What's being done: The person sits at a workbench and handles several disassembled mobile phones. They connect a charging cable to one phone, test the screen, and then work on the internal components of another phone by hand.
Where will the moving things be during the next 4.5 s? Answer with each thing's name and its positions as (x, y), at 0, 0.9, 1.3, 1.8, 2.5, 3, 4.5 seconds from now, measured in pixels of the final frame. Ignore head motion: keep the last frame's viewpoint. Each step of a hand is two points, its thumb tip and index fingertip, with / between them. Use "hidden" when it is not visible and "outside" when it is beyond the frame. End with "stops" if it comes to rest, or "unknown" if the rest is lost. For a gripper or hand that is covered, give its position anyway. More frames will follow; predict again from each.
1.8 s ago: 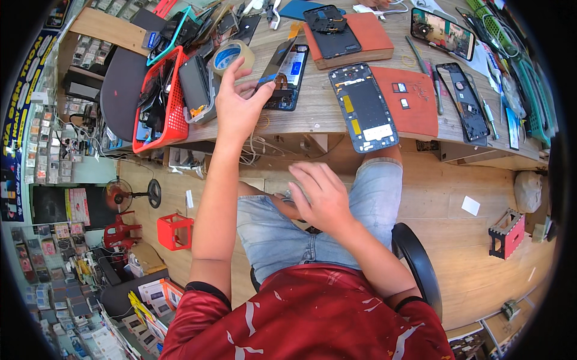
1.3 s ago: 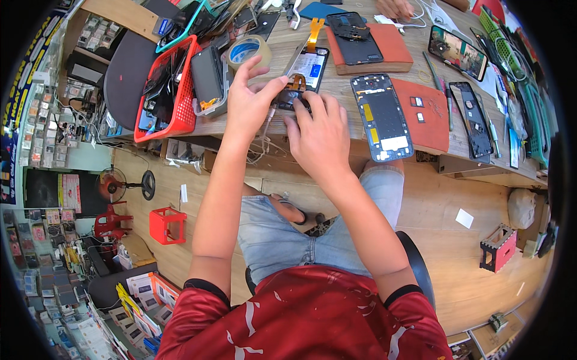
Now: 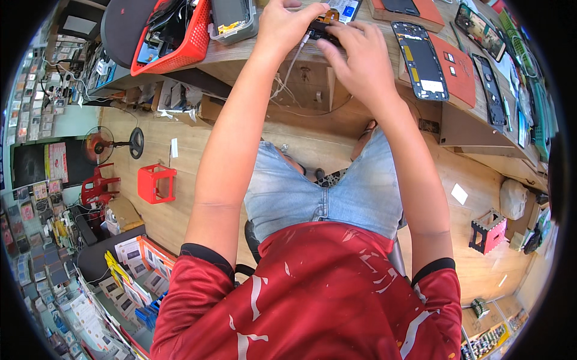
opened black phone body: (338, 15) (331, 28) stops
right hand: (320, 48)/(331, 27) (347, 14)/(350, 13) (346, 15)/(349, 15) (345, 19)/(352, 18) (333, 20)/(346, 18) (329, 26)/(347, 20) (330, 19)/(341, 19)

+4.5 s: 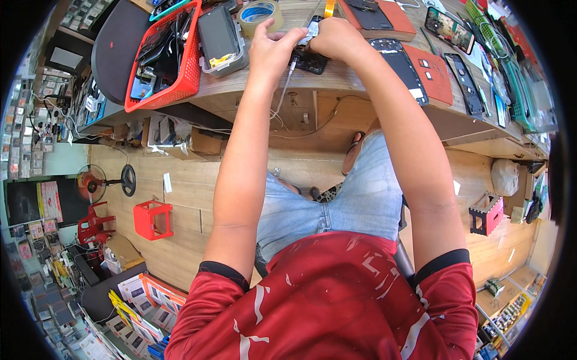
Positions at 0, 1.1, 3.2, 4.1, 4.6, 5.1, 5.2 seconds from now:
phone display panel with blue tape: (308, 28) (314, 34) (316, 46) (314, 42) stops
opened black phone body: (312, 54) (312, 54) (328, 46) (329, 41) stops
long white charging cable: (279, 104) hidden (310, 127) (310, 119) (307, 123) (307, 127) (313, 128)
left hand: (303, 33)/(269, 22) (325, 50)/(282, 17) (305, 69)/(298, 82) (309, 66)/(304, 77) stops
right hand: (311, 43)/(321, 41) (327, 98)/(343, 100) (310, 78)/(308, 93) stops

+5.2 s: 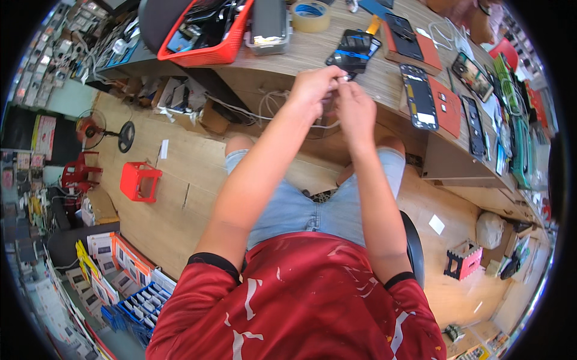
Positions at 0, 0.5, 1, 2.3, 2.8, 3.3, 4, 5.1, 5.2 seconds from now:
long white charging cable: (330, 126) (326, 132) (331, 121) (326, 120) (324, 120) (319, 108) stops
left hand: (343, 71)/(334, 79) (345, 70)/(351, 74) (343, 68)/(339, 75) (340, 61)/(341, 67) (342, 60)/(336, 64) (347, 60)/(336, 65) (346, 60)/(336, 65) (340, 64)/(334, 69) (333, 64)/(329, 69)
right hand: (342, 80)/(333, 92) (344, 91)/(334, 102) (345, 81)/(336, 92) (344, 79)/(335, 89) (344, 77)/(334, 89) (347, 72)/(336, 81) (346, 71)/(335, 79) (337, 73)/(333, 88) (336, 74)/(335, 88)

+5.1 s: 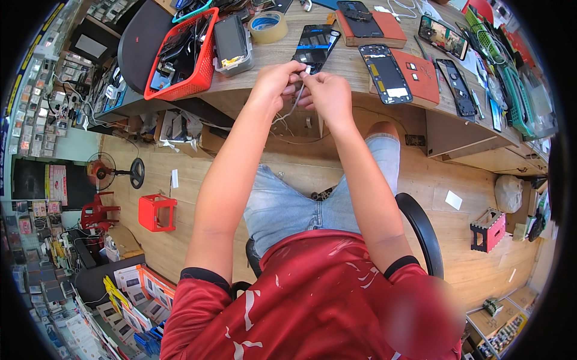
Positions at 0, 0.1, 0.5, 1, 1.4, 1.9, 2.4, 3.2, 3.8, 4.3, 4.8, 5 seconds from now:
left hand: (303, 64)/(298, 71) (297, 66)/(294, 72) (288, 73)/(287, 74) (243, 110)/(242, 106) (258, 180)/(239, 170) (248, 201)/(239, 201) (253, 218)/(241, 215) (256, 279)/(239, 280) (266, 279)/(260, 280) (235, 296)/(243, 297) (236, 311)/(248, 313) (238, 303)/(249, 303)
right hand: (302, 74)/(303, 89) (301, 75)/(305, 88) (299, 81)/(310, 87) (347, 115)/(355, 125) (364, 157)/(385, 131) (364, 175)/(382, 144) (348, 182)/(357, 148) (325, 203)/(328, 170) (326, 215)/(331, 193) (232, 229)/(242, 217) (230, 215)/(240, 213) (202, 215)/(211, 213)

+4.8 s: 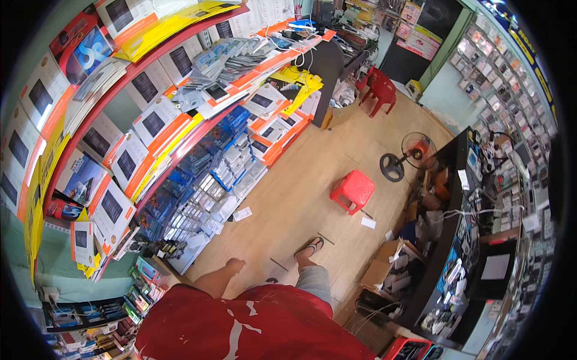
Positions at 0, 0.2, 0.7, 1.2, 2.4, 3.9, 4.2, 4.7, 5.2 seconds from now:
black smartphone with exposed back: (281, 42) (281, 42) (281, 42) (281, 42) (281, 42) (281, 38) (282, 35) (289, 37) (297, 28)
looped white charging cable: hidden hidden (301, 62) (301, 62) (301, 62) (301, 62) (309, 56) (311, 51) (313, 43)
left hand: (246, 262)/(240, 269) (254, 271)/(249, 275) (275, 200)/(273, 204) (278, 153)/(277, 160) (291, 156)/(291, 162) (284, 53)/(276, 55) (292, 45)/(276, 48) (301, 49)/(281, 43) (309, 40)/(287, 37)
right hand: (324, 314)/(321, 316) (335, 289)/(331, 291) (369, 156)/(368, 160) (354, 167)/(355, 172) (331, 70)/(334, 74) (293, 48)/(292, 51) (299, 46)/(298, 47) (341, 38)/(339, 39) (345, 68)/(345, 64)

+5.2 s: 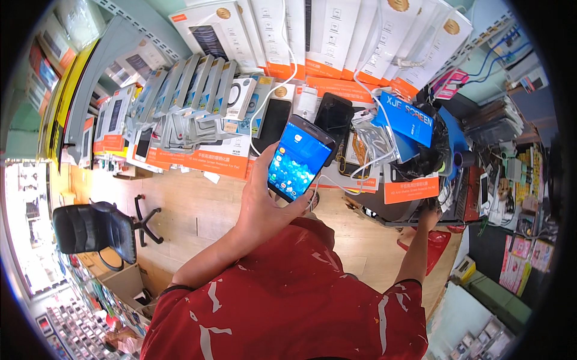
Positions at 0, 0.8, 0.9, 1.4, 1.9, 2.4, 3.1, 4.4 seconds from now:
black smartphone with exposed back: (298, 159) (292, 149) (288, 149) (219, 164) (208, 177) (216, 180) (217, 181) (238, 149)
looped white charging cable: (313, 203) (308, 199) (305, 200) (255, 230) (254, 234) (265, 179) (266, 180) (247, 219)
slim metal pry tool: hidden hidden hidden (342, 259) (234, 247) (240, 261) (241, 262) (349, 216)
left hand: (307, 196)/(277, 146) (299, 186)/(270, 134) (298, 188)/(269, 137) (242, 221)/(242, 143) (229, 233)/(236, 154) (235, 234)/(238, 158) (239, 234)/(239, 157) (261, 194)/(239, 139)
right hand: (429, 204)/(437, 201) (441, 229)/(444, 224) (450, 228)/(453, 222) (330, 272)/(339, 239) (216, 255)/(220, 208) (223, 240)/(214, 222) (221, 242)/(216, 225) (338, 195)/(341, 176)

